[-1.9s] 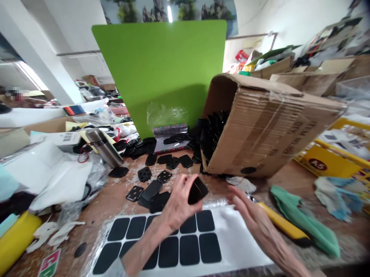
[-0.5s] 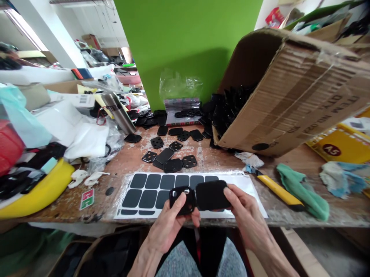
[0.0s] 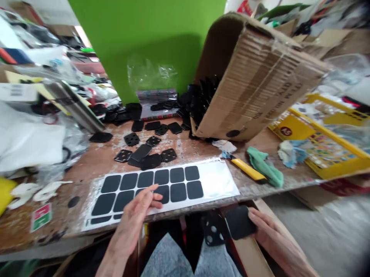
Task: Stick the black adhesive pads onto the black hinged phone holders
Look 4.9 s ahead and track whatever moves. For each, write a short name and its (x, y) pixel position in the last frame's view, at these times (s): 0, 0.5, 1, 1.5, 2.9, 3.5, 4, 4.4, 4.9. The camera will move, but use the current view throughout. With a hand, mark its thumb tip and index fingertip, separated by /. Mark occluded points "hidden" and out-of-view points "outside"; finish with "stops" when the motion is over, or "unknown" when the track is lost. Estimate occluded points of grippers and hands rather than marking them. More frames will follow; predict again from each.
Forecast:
black hinged phone holder: (175, 128) (175, 128) (175, 128) (175, 128) (170, 179) (175, 194) (173, 202) (170, 199) (176, 208)
left hand: (152, 193)/(158, 187) (155, 194)/(156, 192) (155, 197)/(155, 192) (165, 133)/(162, 131) (162, 171)/(167, 167) (166, 195)/(173, 188) (159, 204)/(165, 204) (159, 200)/(166, 206) unknown

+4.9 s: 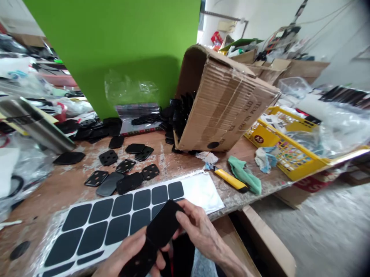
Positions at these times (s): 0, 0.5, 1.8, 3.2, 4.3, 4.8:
black hinged phone holder: (153, 240) (164, 225) (142, 251) (143, 232) (133, 263) (134, 254)
small blue and white rag: (208, 159) (208, 159) (148, 225) (196, 172) stops
green cloth: (245, 174) (245, 174) (245, 174) (254, 165) (132, 226) (147, 209)
right hand: (178, 211)/(170, 212) (225, 161)/(221, 159) (160, 224)/(148, 219) (263, 156)/(261, 159) (154, 224)/(138, 216) (163, 210)/(153, 201)

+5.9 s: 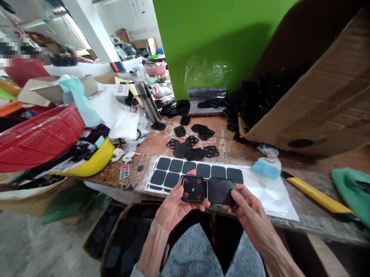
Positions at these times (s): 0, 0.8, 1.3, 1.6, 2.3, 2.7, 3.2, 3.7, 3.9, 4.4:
black hinged phone holder: (208, 191) (209, 187) (222, 161) (223, 155) stops
black hinged phone holder: (180, 132) (180, 132) (180, 132) (178, 128) (218, 154) (211, 178) (213, 191) (217, 191) (217, 197) (213, 196)
left hand: (184, 185)/(194, 172) (183, 178)/(194, 169) (187, 150)/(189, 151) (186, 129)/(178, 127) (219, 163)/(215, 143) (206, 168)/(211, 163) (207, 185)/(215, 178) (209, 195)/(214, 190) (202, 199)/(209, 195) (200, 196)/(206, 193)
right hand: (236, 191)/(230, 191) (232, 192)/(230, 182) (243, 162)/(242, 160) (241, 155)/(242, 151) (231, 148)/(222, 144) (222, 195)/(215, 176) (230, 194)/(221, 185) (244, 192)/(234, 191) (253, 187)/(239, 189) (251, 191)/(234, 188)

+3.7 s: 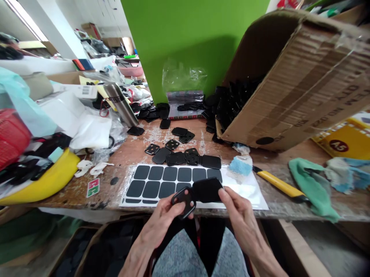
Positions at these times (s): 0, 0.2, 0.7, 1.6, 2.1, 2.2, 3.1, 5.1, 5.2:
black hinged phone holder: (195, 196) (197, 202) (194, 202) (199, 207) (203, 198) (204, 200) (197, 209) (202, 198) (206, 198)
small blue and white rag: (241, 162) (241, 162) (241, 162) (241, 161) (229, 171) (212, 186) (197, 186) (229, 192) (229, 192)
green cloth: (312, 186) (312, 186) (312, 186) (312, 186) (312, 186) (312, 186) (312, 186) (352, 173) (305, 185)
left hand: (187, 202)/(192, 196) (181, 207)/(188, 202) (179, 204)/(185, 200) (200, 207)/(199, 205) (205, 197)/(209, 197) (206, 198)/(208, 193) (203, 204)/(203, 198) (205, 196)/(207, 193) (208, 198)/(209, 194)
right hand: (219, 193)/(211, 194) (226, 188)/(215, 191) (225, 191)/(211, 191) (246, 155)/(242, 155) (242, 180)/(233, 167) (225, 197)/(211, 182) (208, 205)/(196, 188) (365, 172)/(368, 165) (315, 183)/(318, 170)

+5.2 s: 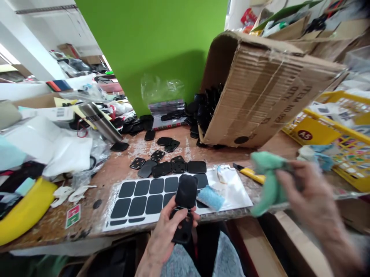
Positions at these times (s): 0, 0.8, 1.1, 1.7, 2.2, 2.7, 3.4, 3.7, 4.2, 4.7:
black hinged phone holder: (184, 208) (176, 226) (177, 224) (176, 227) (173, 229) (170, 219) (175, 202) (165, 199) (160, 220) (154, 209)
green cloth: (270, 179) (174, 208) (172, 204) (164, 204) (168, 199) (270, 173) stops
yellow utility knife: (252, 174) (252, 174) (252, 174) (252, 174) (252, 174) (252, 174) (252, 174) (252, 174) (247, 171) (253, 160)
left hand: (189, 206)/(192, 202) (179, 223)/(182, 210) (178, 223)/(179, 208) (177, 223)/(177, 210) (174, 226)/(177, 215) (164, 225)/(172, 218) (141, 220)/(150, 195) (141, 205)/(143, 188) (141, 202)/(149, 195) (142, 194)/(150, 189)
right hand: (279, 175)/(281, 163) (188, 213)/(173, 204) (185, 216)/(170, 204) (175, 220)/(159, 209) (180, 211)/(167, 200) (279, 159)/(279, 150) (192, 196)/(192, 195) (184, 201)/(184, 202) (253, 175)/(249, 168) (245, 164)/(245, 152)

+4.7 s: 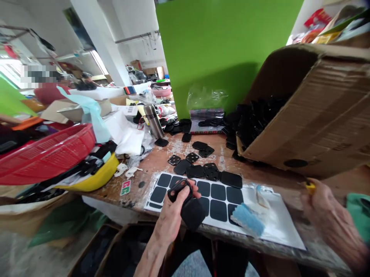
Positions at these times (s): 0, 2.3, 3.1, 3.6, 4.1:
black hinged phone holder: (187, 204) (198, 179) stops
black hinged phone holder: (200, 145) (200, 145) (192, 142) (227, 188) (213, 202)
yellow utility knife: (312, 189) (277, 200) (262, 200) (251, 199) (225, 225)
left hand: (189, 186)/(193, 184) (200, 153)/(197, 149) (192, 137)/(192, 138) (224, 195)/(216, 177) (208, 196)/(210, 188)
right hand: (298, 191)/(300, 177) (276, 197)/(278, 187) unknown

